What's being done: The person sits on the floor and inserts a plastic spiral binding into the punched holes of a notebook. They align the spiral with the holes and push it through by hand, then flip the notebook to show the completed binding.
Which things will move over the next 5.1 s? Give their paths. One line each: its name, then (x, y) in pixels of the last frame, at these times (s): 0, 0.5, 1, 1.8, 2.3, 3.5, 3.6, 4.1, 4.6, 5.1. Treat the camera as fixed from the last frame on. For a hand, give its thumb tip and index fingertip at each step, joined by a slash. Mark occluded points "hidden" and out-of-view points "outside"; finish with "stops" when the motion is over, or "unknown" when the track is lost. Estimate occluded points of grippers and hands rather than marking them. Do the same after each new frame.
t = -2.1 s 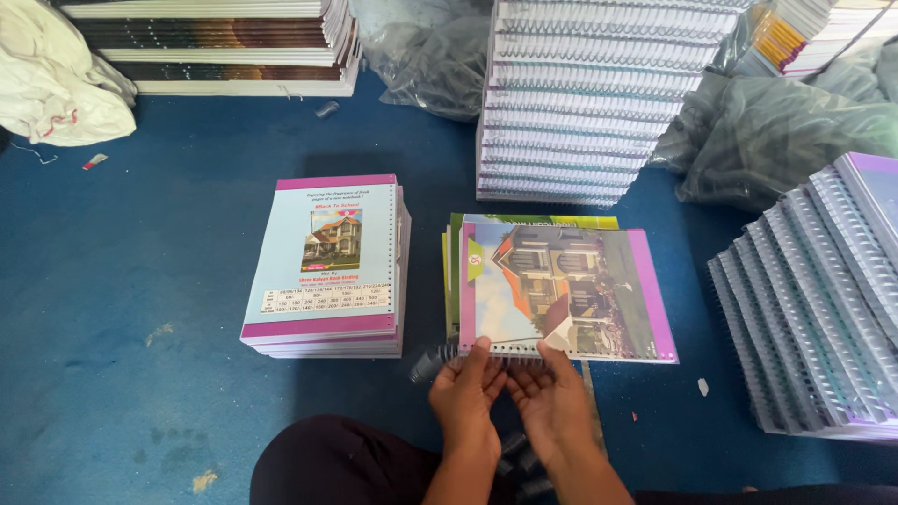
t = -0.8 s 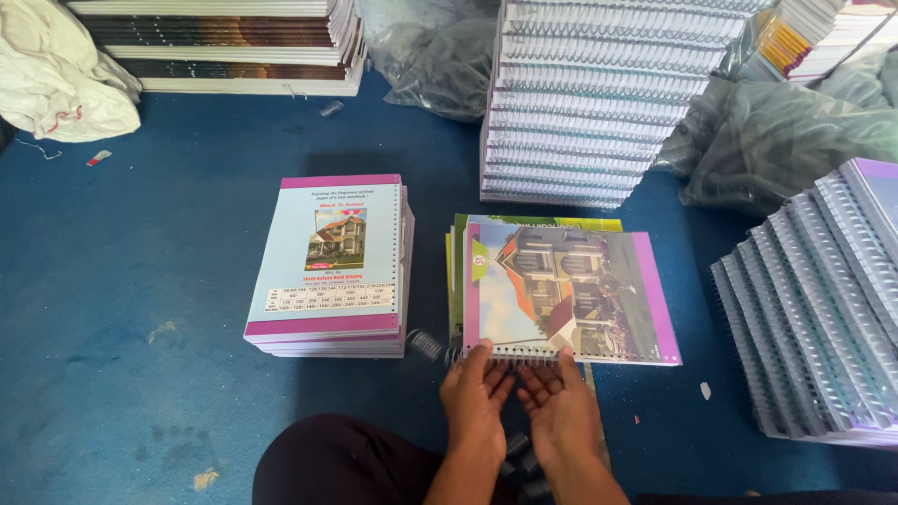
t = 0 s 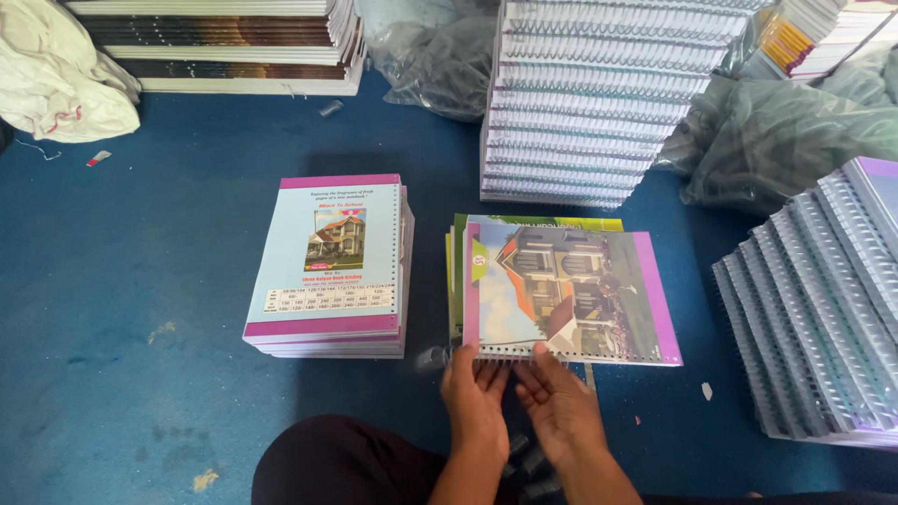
left hand: (467, 344)/(476, 339) (476, 341)/(488, 345) (481, 337)/(489, 352) (466, 329)/(478, 335) (491, 332)/(489, 353) (468, 343)/(476, 343) (468, 344)/(473, 341) (485, 343)/(485, 339) (483, 346)/(487, 349) (464, 338)/(484, 342)
right hand: (540, 351)/(538, 354) (539, 352)/(537, 360) (582, 353)/(558, 348) (572, 342)/(550, 339) (541, 357)/(540, 345) (578, 347)/(550, 364) (580, 347)/(557, 371) (558, 342)/(542, 357) (555, 348)/(545, 360) (594, 353)/(558, 354)

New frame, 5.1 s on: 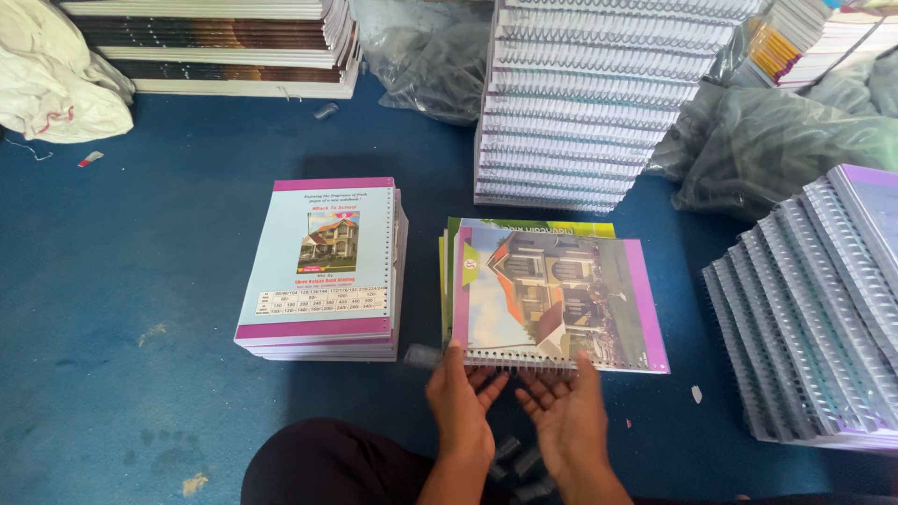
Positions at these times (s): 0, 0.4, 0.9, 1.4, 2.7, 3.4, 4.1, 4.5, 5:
left hand: (455, 341)/(475, 344) (476, 349)/(480, 351) (483, 342)/(482, 364) (480, 340)/(482, 361) (477, 349)/(480, 350) (440, 344)/(458, 346) (482, 340)/(483, 360) (478, 342)/(481, 361) (471, 350)/(475, 352)
right hand: (584, 356)/(548, 357) (580, 361)/(556, 357) (560, 360)/(545, 351) (541, 365)/(542, 353) (586, 363)/(557, 356) (578, 354)/(554, 355) (555, 368)/(548, 352) (558, 355)/(547, 350) (577, 349)/(555, 353)

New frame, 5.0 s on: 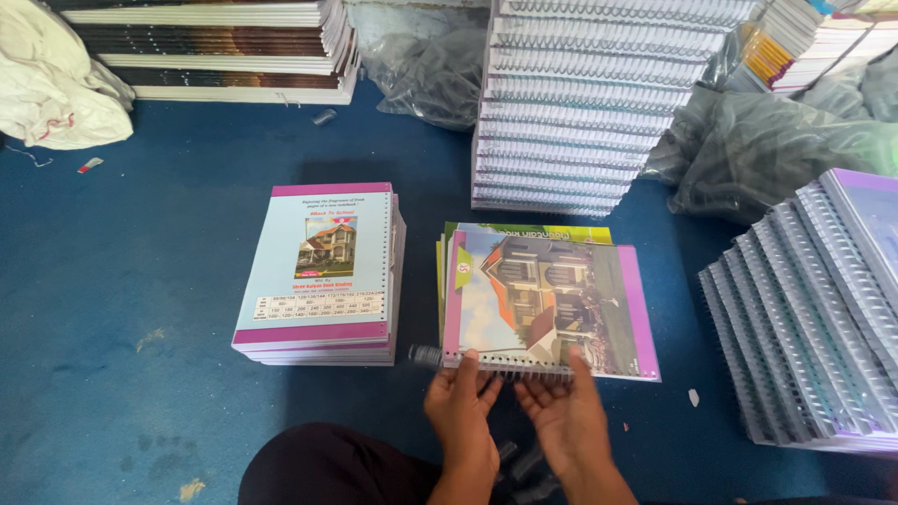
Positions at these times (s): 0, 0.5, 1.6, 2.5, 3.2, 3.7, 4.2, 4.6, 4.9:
clear plastic spiral coil: (498, 370) (499, 370) (503, 372) (508, 370) (515, 366) stops
left hand: (468, 354)/(472, 356) (459, 363)/(464, 355) (476, 346)/(480, 367) (479, 356)/(480, 359) (486, 356)/(492, 357) (528, 358)/(527, 354) (527, 349)/(528, 351) (498, 354)/(498, 354) (505, 337)/(512, 360)
right hand: (573, 354)/(552, 357) (580, 354)/(554, 355) (546, 374)/(547, 358) (593, 373)/(563, 366) (598, 361)/(567, 362) (603, 369)/(571, 369) (593, 357)/(569, 374) (593, 362)/(570, 370) (592, 357)/(572, 349)

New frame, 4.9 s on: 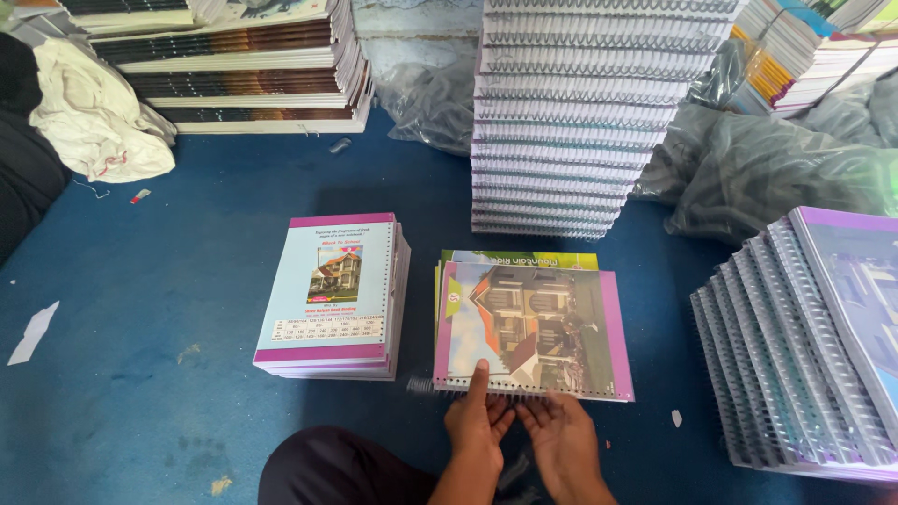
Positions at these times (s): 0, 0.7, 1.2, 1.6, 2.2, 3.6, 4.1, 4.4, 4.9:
left hand: (483, 367)/(491, 386) (460, 366)/(473, 367) (460, 371)/(470, 373) (471, 369)/(473, 382) (466, 388)/(472, 381) (471, 368)/(466, 386) (460, 374)/(461, 386) (453, 379)/(459, 383) (449, 370)/(456, 392)
right hand: (557, 388)/(543, 379) (536, 385)/(537, 385) (532, 385)/(531, 392) (536, 387)/(534, 387) (575, 389)/(554, 384) (538, 393)/(533, 383) (551, 389)/(539, 379) (570, 383)/(550, 380) (557, 386)/(547, 375)

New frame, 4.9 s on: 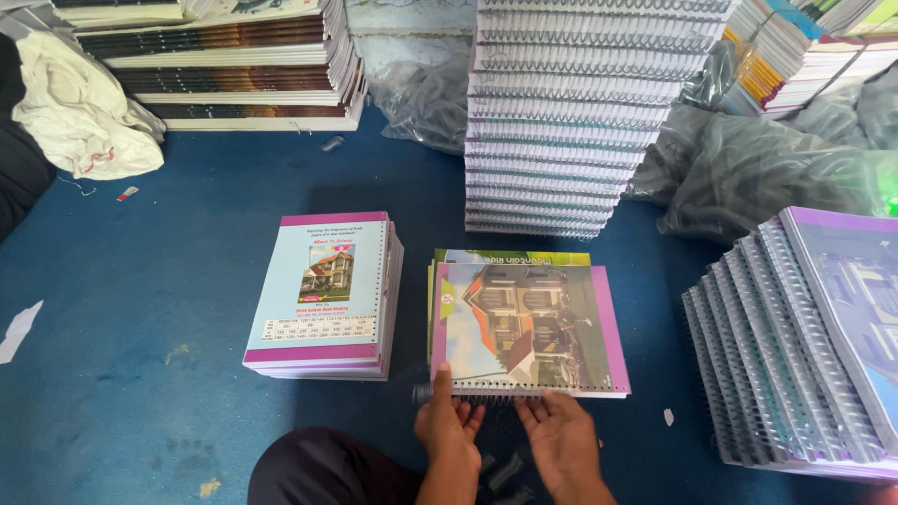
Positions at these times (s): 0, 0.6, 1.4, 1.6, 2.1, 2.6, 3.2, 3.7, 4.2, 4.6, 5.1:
left hand: (443, 370)/(450, 392) (463, 366)/(465, 382) (462, 373)/(464, 391) (461, 381)/(463, 394) (451, 395)/(457, 394) (463, 390)/(462, 395) (477, 396)/(476, 392) (454, 385)/(456, 398) (471, 390)/(477, 401) (439, 392)/(445, 400) (469, 401)/(468, 393)
right hand: (551, 385)/(541, 374) (533, 390)/(530, 389) (578, 386)/(556, 387) (580, 381)/(558, 395) (573, 378)/(551, 409) (556, 389)/(543, 398) (575, 391)/(552, 390) (546, 405)/(545, 393) (576, 394)/(558, 389) (574, 387)/(549, 397) (557, 389)/(544, 398)

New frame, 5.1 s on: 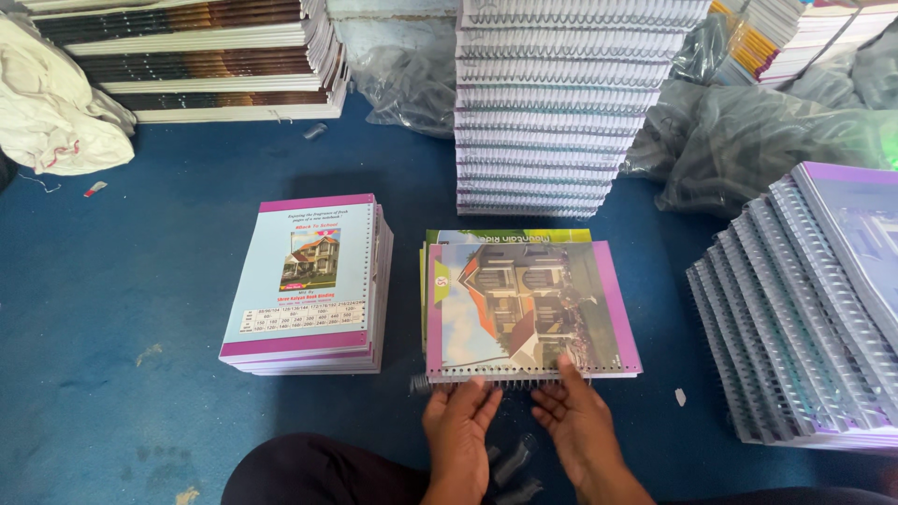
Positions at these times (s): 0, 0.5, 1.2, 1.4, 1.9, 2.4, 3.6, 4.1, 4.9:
left hand: (469, 377)/(467, 371) (488, 371)/(484, 369) (486, 371)/(483, 369) (480, 372)/(479, 370) (443, 374)/(447, 371) (445, 363)/(440, 379) (425, 365)/(435, 365) (475, 363)/(479, 377) (421, 375)/(438, 371)
right hand: (565, 361)/(551, 372) (575, 371)/(571, 379) (593, 380)/(585, 385) (591, 370)/(574, 380) (587, 359)/(566, 356) (584, 364)/(564, 362) (585, 365)/(563, 367) (540, 379)/(541, 368) (559, 366)/(557, 376)

